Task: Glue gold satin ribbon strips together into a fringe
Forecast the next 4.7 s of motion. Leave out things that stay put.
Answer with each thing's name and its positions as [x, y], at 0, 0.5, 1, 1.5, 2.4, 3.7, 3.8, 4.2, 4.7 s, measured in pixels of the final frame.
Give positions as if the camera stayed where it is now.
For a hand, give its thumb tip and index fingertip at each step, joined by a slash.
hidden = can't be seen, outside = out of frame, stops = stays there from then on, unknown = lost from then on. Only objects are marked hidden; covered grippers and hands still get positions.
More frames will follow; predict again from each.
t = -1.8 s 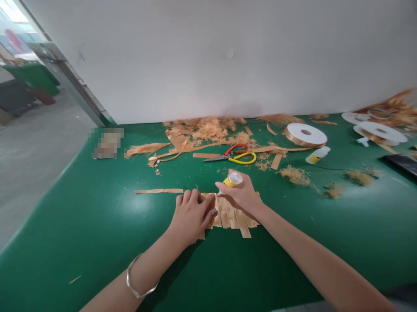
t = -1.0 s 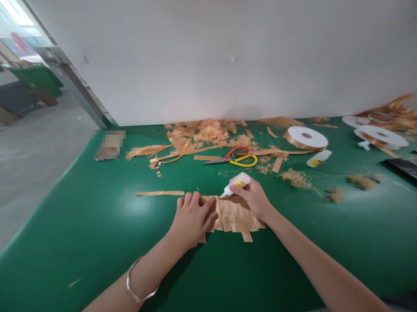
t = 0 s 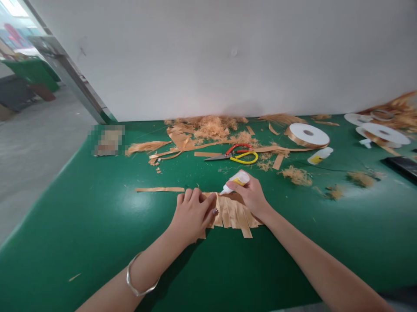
white glue bottle with yellow label: [236, 182] [236, 183] [236, 183] [250, 175] [237, 180] [239, 183] [241, 182] [233, 180] [242, 180]
right hand: [226, 182]/[233, 185] [225, 183]/[235, 190] [225, 184]/[238, 192] [240, 171]/[244, 172] [228, 183]/[231, 180] [227, 187]/[234, 185] [229, 186]/[236, 184] [222, 184]/[228, 181] [230, 184]/[236, 181]

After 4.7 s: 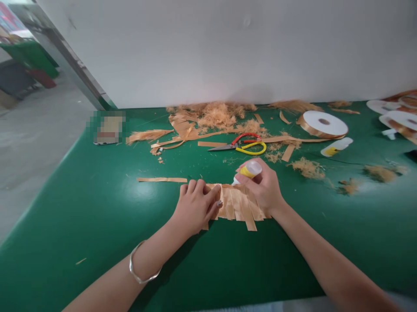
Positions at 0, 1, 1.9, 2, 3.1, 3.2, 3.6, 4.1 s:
white glue bottle with yellow label: [248, 172] [251, 174] [252, 173] [252, 172] [256, 172] [257, 171] [252, 173] [257, 169]
right hand: [235, 176]/[241, 173] [236, 177]/[242, 176] [239, 177]/[245, 175] [239, 176]/[244, 174] [243, 177]/[246, 175] [245, 174]/[247, 174] [241, 178]/[245, 177] [247, 170]/[251, 169]

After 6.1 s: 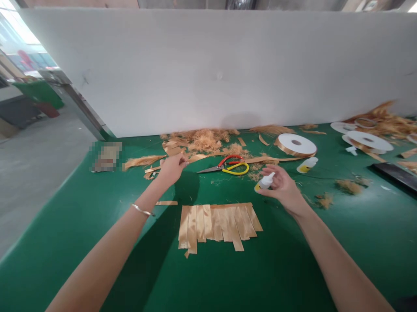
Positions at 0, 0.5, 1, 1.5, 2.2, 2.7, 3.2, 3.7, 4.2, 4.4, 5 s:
short gold ribbon strip: [197, 158] [217, 191] [216, 218] [220, 228] stops
left hand: [185, 163]/[186, 165] [198, 201]/[199, 206] [213, 239]/[209, 237] [219, 256]/[232, 248] [215, 236]/[217, 218] [216, 235]/[217, 215] [216, 234]/[215, 214] [216, 234]/[215, 214] [215, 234]/[215, 214] [215, 233]/[215, 214] [213, 231]/[214, 214]
right hand: [259, 189]/[266, 168] [237, 195]/[236, 187] [212, 212]/[209, 206] [215, 205]/[218, 211] [213, 201]/[213, 208] [213, 202]/[212, 203] [213, 202]/[212, 203] [213, 202]/[211, 203] [227, 209]/[214, 206] stops

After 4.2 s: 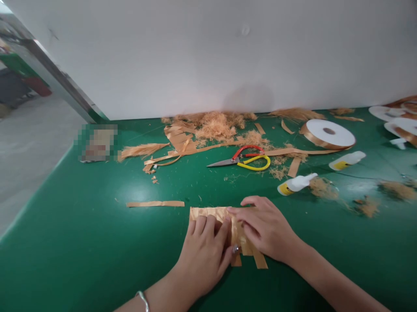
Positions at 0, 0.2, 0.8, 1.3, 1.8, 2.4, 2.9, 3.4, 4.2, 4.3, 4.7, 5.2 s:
left hand: [232, 245]/[230, 219] [232, 245]/[229, 218] [228, 241]/[229, 218] [232, 241]/[236, 214] [234, 243]/[236, 214] [234, 244]/[236, 214] [240, 251]/[235, 214] [232, 244]/[230, 225] [230, 242]/[229, 230] [230, 242]/[229, 230] [230, 243]/[229, 231] [232, 246]/[233, 232]
right hand: [247, 216]/[230, 210] [244, 219]/[227, 211] [247, 219]/[229, 210] [259, 216]/[247, 209] [257, 215]/[246, 210] [258, 215]/[247, 213] [258, 215]/[249, 216] [240, 227]/[230, 211] [236, 232]/[227, 215] stops

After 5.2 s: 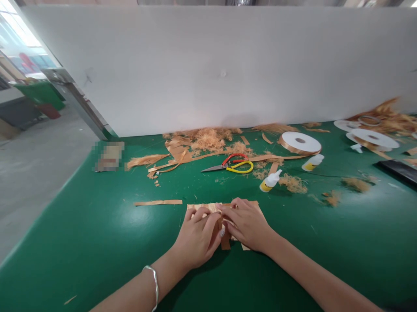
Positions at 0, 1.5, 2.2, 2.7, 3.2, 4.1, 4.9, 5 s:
scissors with red and yellow handles: [227, 166] [227, 166] [227, 166] [226, 165] [224, 158] [287, 131] [280, 136] [280, 137]
long gold ribbon length: [270, 157] [270, 157] [270, 157] [270, 157] [268, 151] [266, 144] [241, 141] [233, 145]
white spool of gold ribbon: [300, 143] [300, 143] [300, 143] [300, 143] [300, 143] [300, 143] [279, 134] [276, 136]
left hand: [220, 229]/[222, 219] [220, 229]/[224, 218] [209, 209]/[212, 206] [186, 173]/[188, 176] [171, 157]/[175, 164] [259, 144]/[253, 142] [210, 140]/[211, 144] [201, 144]/[204, 148]
right hand: [225, 220]/[220, 212] [226, 216]/[219, 207] [244, 204]/[239, 210] [239, 160]/[238, 158] [235, 155]/[232, 154] [292, 144]/[295, 141] unknown

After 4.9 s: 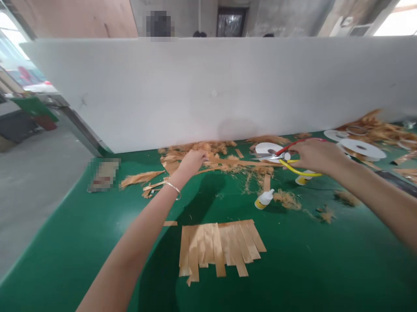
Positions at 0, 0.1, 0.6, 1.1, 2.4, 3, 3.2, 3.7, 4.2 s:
scissors with red and yellow handles: [273, 154] [272, 155] [246, 155] [242, 158] [241, 160] [248, 157] [253, 156] [260, 156] [260, 156]
long gold ribbon length: [235, 162] [227, 166] [218, 172] [213, 174] [213, 177] [212, 177] [214, 177] stops
white spool of gold ribbon: [272, 152] [269, 154] [261, 163] stops
left hand: [206, 158]/[207, 162] [197, 163]/[199, 166] [189, 174]/[191, 172] [189, 176]/[190, 172] [189, 176]/[192, 174] stops

